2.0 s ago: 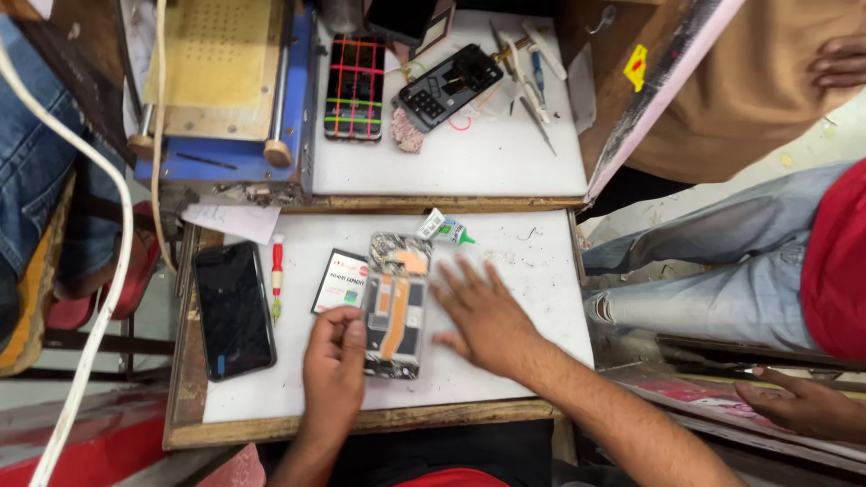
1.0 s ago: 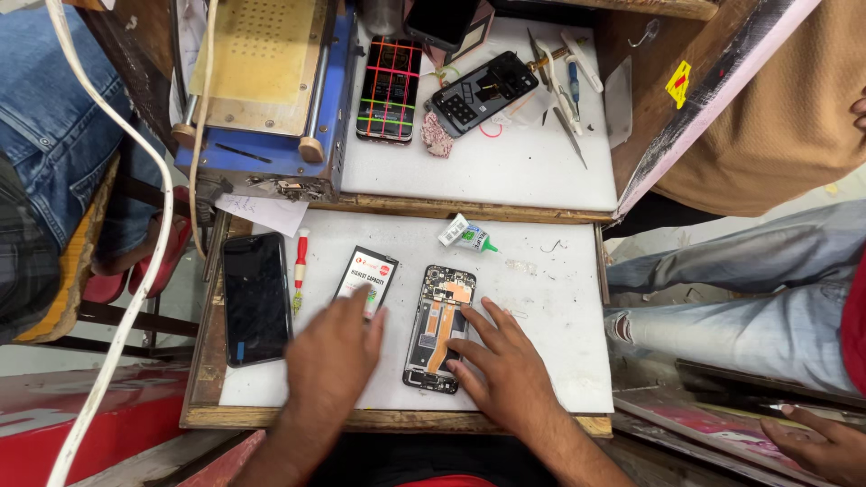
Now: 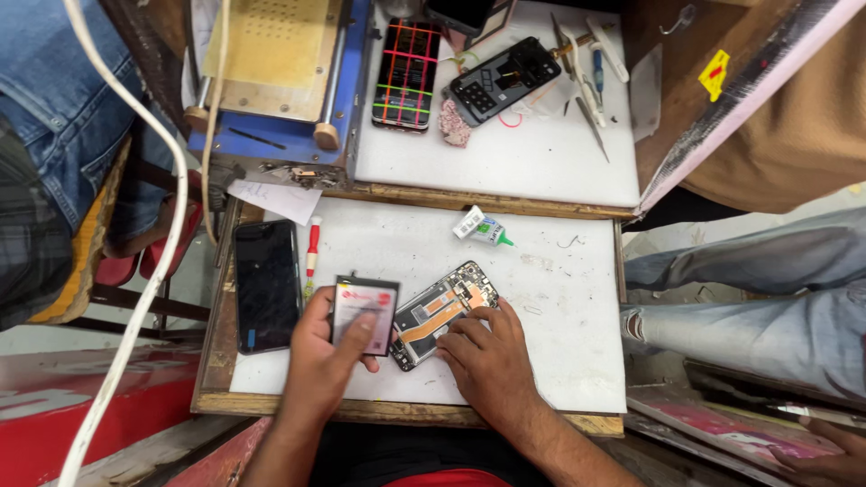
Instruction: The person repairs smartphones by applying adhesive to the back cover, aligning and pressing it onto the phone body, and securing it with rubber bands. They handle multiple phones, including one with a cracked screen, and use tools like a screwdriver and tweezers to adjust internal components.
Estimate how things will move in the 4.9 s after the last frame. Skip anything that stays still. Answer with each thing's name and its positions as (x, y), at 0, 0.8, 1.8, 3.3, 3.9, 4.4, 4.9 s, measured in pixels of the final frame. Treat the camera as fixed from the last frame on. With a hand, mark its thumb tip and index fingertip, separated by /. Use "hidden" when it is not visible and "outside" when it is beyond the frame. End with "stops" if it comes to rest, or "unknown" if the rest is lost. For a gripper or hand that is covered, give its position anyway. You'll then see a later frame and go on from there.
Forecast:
white-labelled phone battery: (364, 317) (436, 316) (436, 316) hidden (432, 329) (431, 333) (434, 339)
left hand: (365, 315)/(364, 301) (437, 344)/(442, 310) (442, 340)/(444, 304) (467, 318)/(461, 306) (472, 306)/(455, 282) (470, 309)/(456, 278) (470, 311)/(460, 273)
right hand: (441, 357)/(442, 343) (456, 370)/(451, 347) (473, 351)/(468, 336) (480, 342)/(476, 324) (481, 343)/(476, 326) (481, 340)/(476, 324) (484, 337)/(480, 326)

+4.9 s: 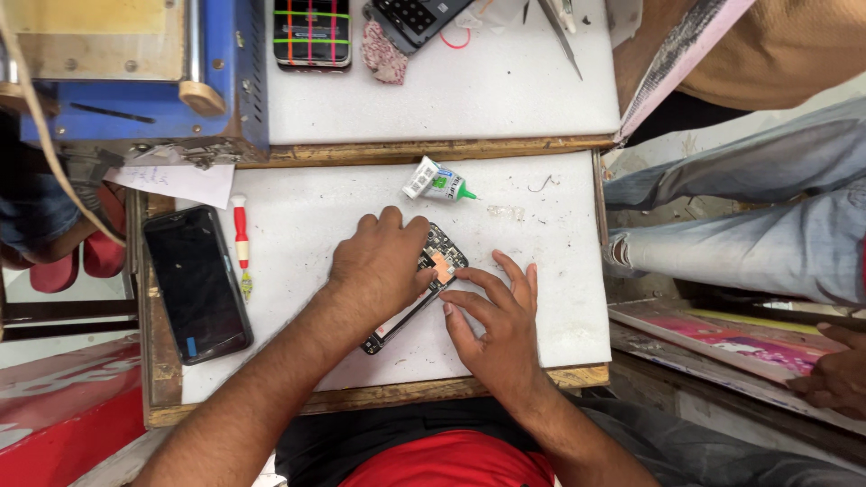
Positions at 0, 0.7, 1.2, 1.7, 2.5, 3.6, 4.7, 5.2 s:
white-labelled phone battery: (401, 313) (397, 296) (388, 298) stops
glue tube with green nozzle: (437, 181) (437, 181) (437, 181) (451, 181) (576, 228) (574, 220) (579, 224) (552, 195)
left hand: (431, 284)/(416, 241) (380, 283)/(379, 265) outside (381, 442)/(398, 422) (504, 290)/(508, 273) (577, 205)/(572, 200) (583, 217)/(583, 209) (491, 125)/(477, 58)
right hand: (450, 311)/(445, 299) (434, 319)/(431, 282) (439, 294)/(434, 264) (460, 206)/(455, 179) (577, 244)/(595, 211) (560, 229)/(574, 195) (564, 230)/(572, 196) (561, 230)/(572, 184)

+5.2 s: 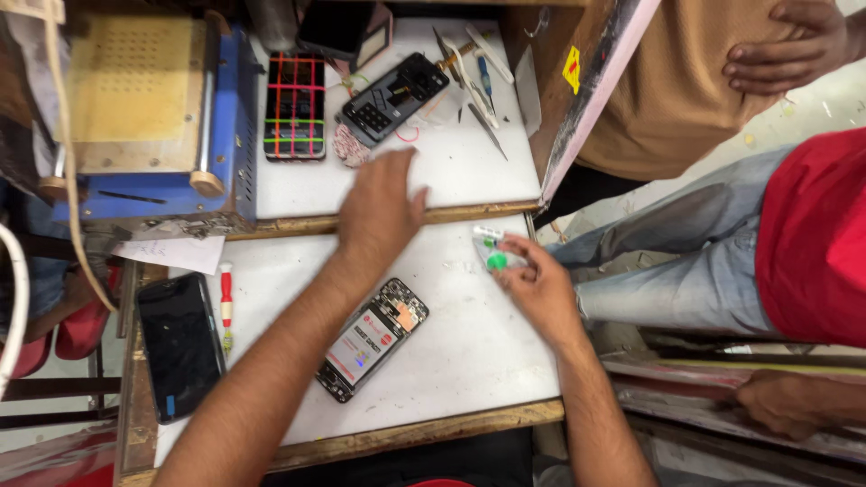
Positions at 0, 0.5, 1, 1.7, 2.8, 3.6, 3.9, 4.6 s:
open phone body with exposed circuit board: (371, 340) (371, 340) (371, 340) (369, 340) (360, 355) stops
grey phone back cover: (394, 99) (401, 91) (397, 101) (325, 297) (325, 290) (322, 293) (314, 306) (316, 292)
black phone inner frame: (401, 93) (407, 86) (404, 97) (333, 289) (336, 283) (335, 284) (339, 290) (347, 276)
left hand: (433, 195)/(418, 149) (381, 131)/(390, 45) (380, 151)/(374, 37) (301, 358)/(269, 273) (303, 322)/(303, 304) (274, 291)/(275, 287) (289, 303)/(284, 290) (266, 325)/(254, 321)
right hand: (500, 275)/(505, 238) (519, 304)/(505, 278) (477, 330)/(457, 318) (427, 350)/(419, 316) (425, 346)/(424, 338) (365, 285)/(366, 230) (372, 282)/(370, 258) (393, 259)/(390, 239)

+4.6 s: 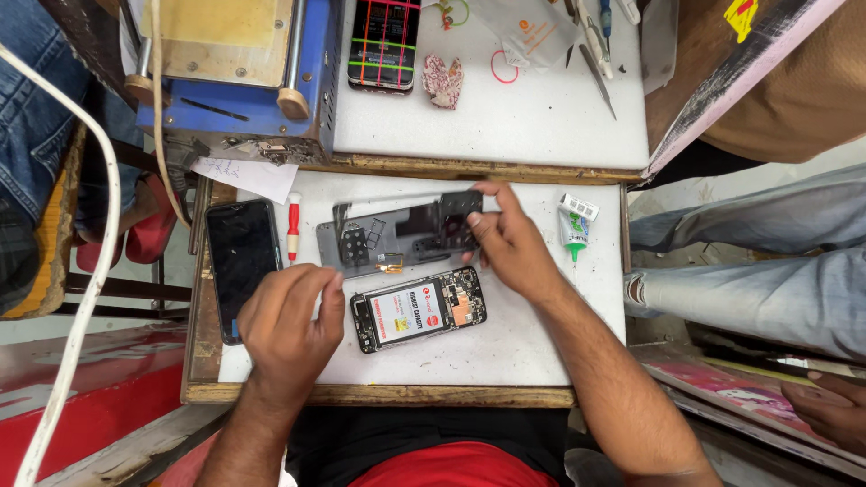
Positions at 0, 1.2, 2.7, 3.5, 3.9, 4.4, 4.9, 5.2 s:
black phone inner frame: (411, 225) (421, 192) (407, 221) (405, 221) (408, 223) (404, 222) (398, 245) (396, 242)
small orange flex cable: (391, 265) (392, 232) (453, 223) (436, 251) (419, 254) (430, 253) (446, 259) (436, 271)
left hand: (343, 269)/(333, 263) (388, 236)/(384, 212) (449, 250)/(446, 233) (418, 259)/(424, 246) (404, 260)/(404, 252) (413, 255)/(413, 252) (435, 264)/(433, 246) (422, 271)/(426, 260)
right hand: (474, 216)/(473, 193) (480, 216)/(489, 177) (466, 236)/(463, 238) (468, 238)/(457, 223) (471, 242)/(468, 223) (462, 246)/(458, 229) (455, 258)/(456, 245) (463, 256)/(462, 246)

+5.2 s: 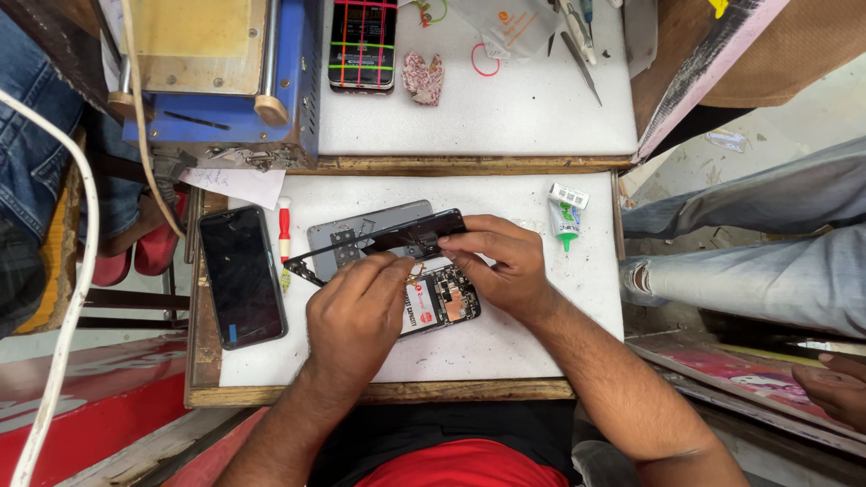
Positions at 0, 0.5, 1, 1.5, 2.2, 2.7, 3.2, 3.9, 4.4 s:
black phone inner frame: (377, 241) (380, 237) (377, 237) (383, 223) (381, 218) (381, 219) (381, 220) (376, 231) (374, 231)
small orange flex cable: (415, 266) (417, 269) (404, 273) (400, 270) (412, 240) (414, 231) (414, 233) hidden hidden
left hand: (404, 268)/(407, 256) (403, 270)/(406, 250) (404, 282)/(399, 260) (396, 271)/(393, 260) (413, 245)/(407, 239) (408, 236)/(405, 236) (408, 237)/(404, 236) (402, 239)/(391, 250) (403, 238)/(392, 239)

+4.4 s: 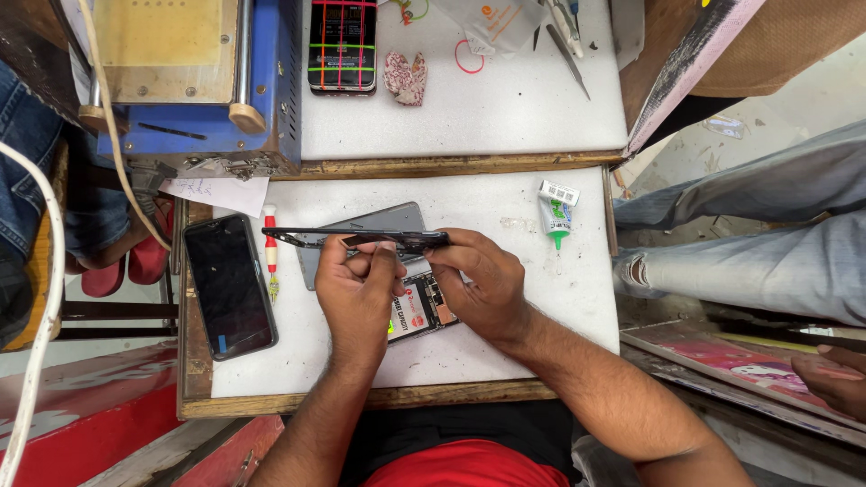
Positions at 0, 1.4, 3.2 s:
black phone inner frame: (357, 238) (352, 235) (385, 228)
left hand: (388, 243)/(376, 245) (362, 273)/(365, 259) unknown
right hand: (431, 258)/(436, 253) (422, 252)/(426, 239) (459, 200)/(456, 190)

